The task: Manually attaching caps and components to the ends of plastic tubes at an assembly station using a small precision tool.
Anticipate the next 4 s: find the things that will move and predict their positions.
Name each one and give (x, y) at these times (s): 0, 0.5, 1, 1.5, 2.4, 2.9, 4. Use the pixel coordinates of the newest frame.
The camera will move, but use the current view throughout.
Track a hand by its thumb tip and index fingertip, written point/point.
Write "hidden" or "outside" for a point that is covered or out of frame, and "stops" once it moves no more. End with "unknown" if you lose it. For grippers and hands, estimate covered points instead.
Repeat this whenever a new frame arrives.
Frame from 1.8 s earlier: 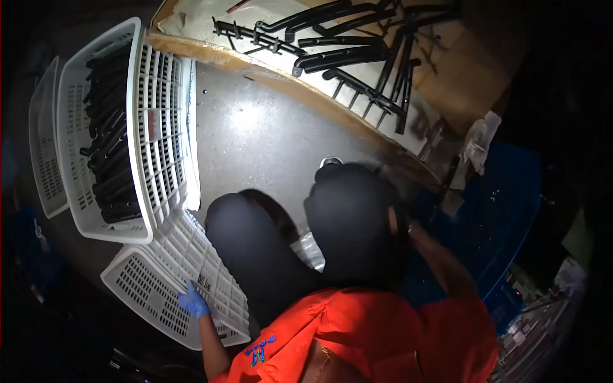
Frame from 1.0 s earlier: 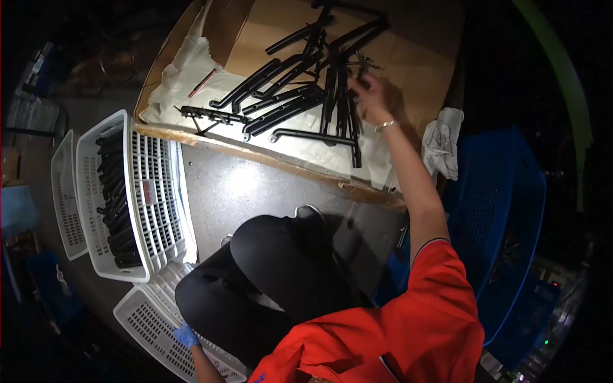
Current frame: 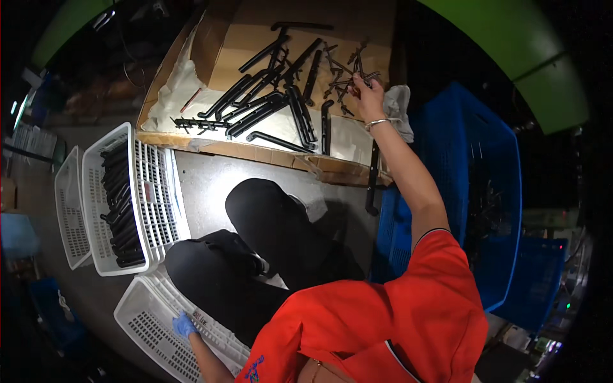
bunch of black plastic sprues: (348, 77) (530, 152) hidden hidden hidden hidden hidden
bunch of black plastic sprues: (193, 125) (193, 125) (193, 125) (193, 125) (198, 122) (206, 91) hidden
left hand: (182, 311)/(179, 314) (183, 311)/(177, 311) (184, 315)/(182, 317) (188, 330)/(184, 333) (189, 323)/(186, 330) (185, 311)/(182, 315) (164, 304)/(154, 307)
right hand: (355, 75)/(354, 77) (523, 168)/(528, 169) (301, 83)/(301, 74) (289, 51)/(286, 48) (210, 124)/(212, 122) (220, 87)/(226, 83) (412, 124)/(410, 120)

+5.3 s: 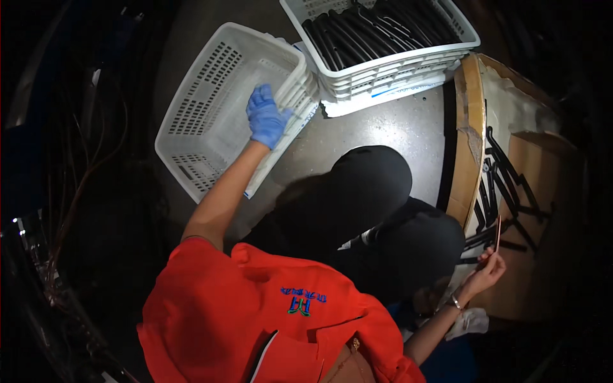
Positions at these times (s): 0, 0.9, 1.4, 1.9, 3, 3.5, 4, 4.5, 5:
red utility knife: (497, 237) (521, 315) hidden (477, 152) (520, 258) (518, 222) (508, 182) (495, 186) (487, 192)
black plastic tube with bent end: (486, 132) (486, 132) (486, 132) (481, 131) (507, 184) (513, 161) (513, 152) (505, 144) (501, 145)
left hand: (290, 106)/(278, 94) (303, 381)/(336, 382) (477, 369)/(500, 360) (486, 194)/(493, 193) (470, 222)/(471, 212) (479, 219)/(484, 192) (482, 204)/(494, 172) (478, 193)/(486, 168) (481, 186)/(482, 167)
right hand: (497, 255)/(496, 253) outside (511, 371)/(523, 362) (473, 154)/(478, 155) (505, 257)/(498, 246) (508, 228)/(498, 213) (479, 179)/(485, 173) (492, 201)/(501, 180) (484, 206)/(493, 186)

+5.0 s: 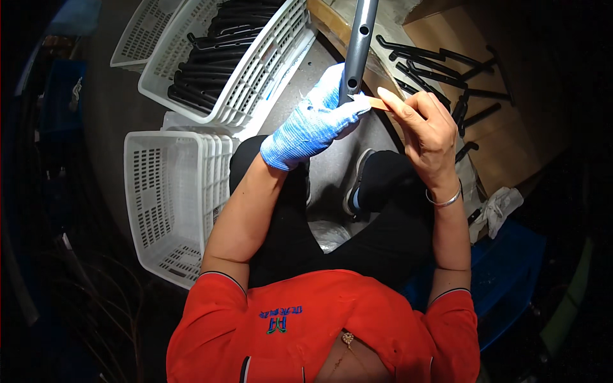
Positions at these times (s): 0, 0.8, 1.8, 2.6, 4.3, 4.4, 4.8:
red utility knife: (377, 103) (383, 92) (384, 62) (372, 89) stops
black plastic tube with bent end: (359, 46) (364, 42) (369, 39) (341, 37) (333, 36) stops
left hand: (368, 103)/(362, 83) (362, 105)/(364, 88) (367, 97)/(370, 88) (357, 87)/(354, 77) (354, 83)/(346, 86) (354, 82)/(346, 86) (350, 82)/(349, 91)
right hand: (399, 113)/(385, 90) (403, 103)/(394, 84) (366, 83)/(365, 53) (407, 106)/(381, 74) (398, 104)/(376, 77) (398, 104)/(376, 77) (401, 98)/(379, 74)

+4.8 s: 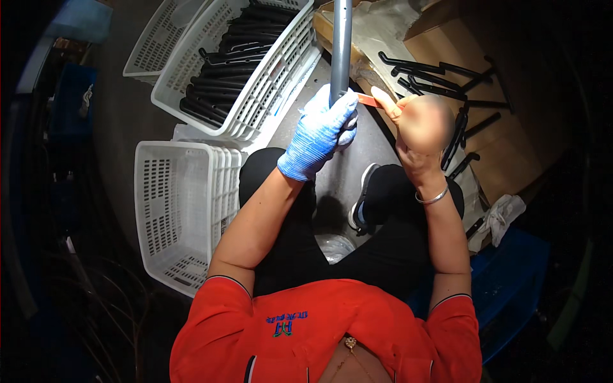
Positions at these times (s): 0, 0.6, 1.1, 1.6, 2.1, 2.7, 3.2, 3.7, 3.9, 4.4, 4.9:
red utility knife: (370, 101) (419, 63) (416, 74) (424, 81) (383, 91) (377, 92) (378, 95) (379, 98) (378, 95) (408, 80) (383, 93)
black plastic tube with bent end: (341, 52) (378, 59) (369, 151) (347, 155) (344, 157) (337, 156) (333, 157) (333, 155) (333, 155) (377, 123) (352, 97)
left hand: (352, 96)/(352, 105) (362, 100)/(371, 123) (389, 110)/(370, 72) (372, 88)/(375, 73) (371, 92)/(370, 77) (373, 89)/(365, 84) (374, 91)/(362, 91) (373, 93)/(362, 90) (371, 94)/(360, 90) (362, 88)/(365, 97) (372, 96)/(365, 81)
right hand: (400, 110)/(378, 88) (403, 68)/(403, 55) (387, 93)/(387, 73) (424, 92)/(417, 73) (408, 107)/(386, 79) (405, 104)/(381, 80) (405, 108)/(380, 81) (408, 115)/(380, 84) (408, 116)/(380, 83) (409, 88)/(404, 69) (395, 104)/(388, 83)

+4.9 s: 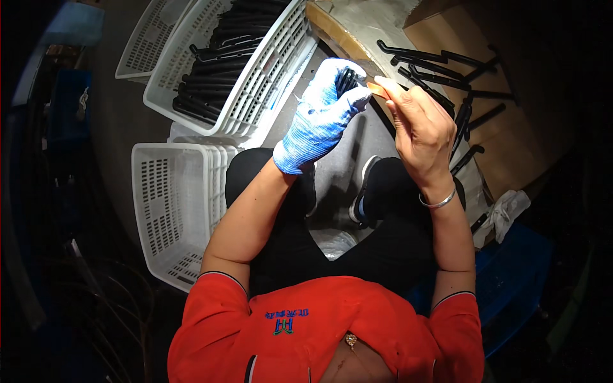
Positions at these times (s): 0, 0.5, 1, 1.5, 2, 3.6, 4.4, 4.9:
red utility knife: (380, 91) (380, 94) (383, 92) (404, 83) (435, 80) (500, 73) (460, 101) (451, 82)
black plastic tube with bent end: (346, 96) (346, 95) (348, 94) (338, 70) (148, 115) hidden hidden (197, 158)
black plastic tube with bent end: hidden hidden hidden hidden hidden (414, 77) (438, 76) (416, 70)
left hand: (368, 94)/(360, 77) (373, 94)/(364, 80) (374, 99)/(363, 78) (373, 104)/(358, 51) (149, 140)/(129, 130) (158, 165)/(160, 160) (347, 117)/(355, 111) (416, 135)/(419, 123)
right hand: (394, 102)/(386, 79) (394, 106)/(385, 82) (394, 104)/(390, 84) (385, 96)/(382, 91) (421, 84)/(410, 81) (484, 68)/(474, 80) (450, 98)/(456, 90) (432, 67)/(414, 60)

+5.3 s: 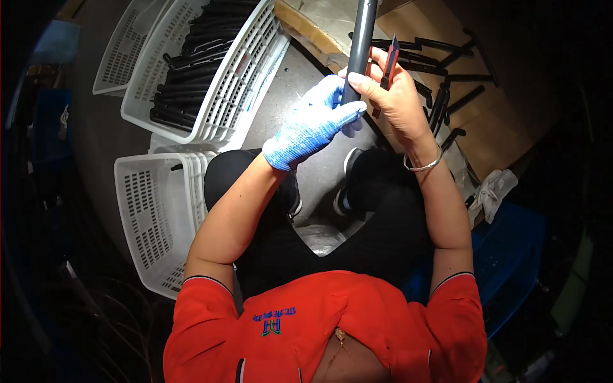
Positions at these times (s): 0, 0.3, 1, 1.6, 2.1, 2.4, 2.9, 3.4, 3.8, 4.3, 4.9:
red utility knife: (388, 69) (382, 66) (351, 75) (346, 77) (345, 76) (379, 65) (385, 65) (377, 72) (359, 86) (358, 95) (350, 89)
black plastic tube with bent end: (360, 50) (355, 50) (334, 39) (331, 38) (325, 38) (325, 35) (360, 51) (348, 53) (334, 49) (332, 45) (325, 35)
left hand: (361, 107)/(360, 96) (355, 95)/(354, 94) (344, 84)/(337, 73) (331, 91)/(344, 75) (344, 82)/(333, 75) (316, 58)/(334, 85) (339, 71)/(358, 94) (363, 108)/(360, 97) (355, 103)/(350, 90) (349, 96)/(340, 88) (341, 89)/(329, 90)
right hand: (351, 79)/(351, 53) (359, 72)/(358, 51) (376, 90)/(348, 61) (371, 91)/(346, 66) (369, 90)/(346, 65) (369, 68)/(362, 58) (353, 64)/(346, 59) (346, 95)/(340, 57) (367, 88)/(365, 80) (360, 97)/(365, 87) (359, 93)/(359, 84)

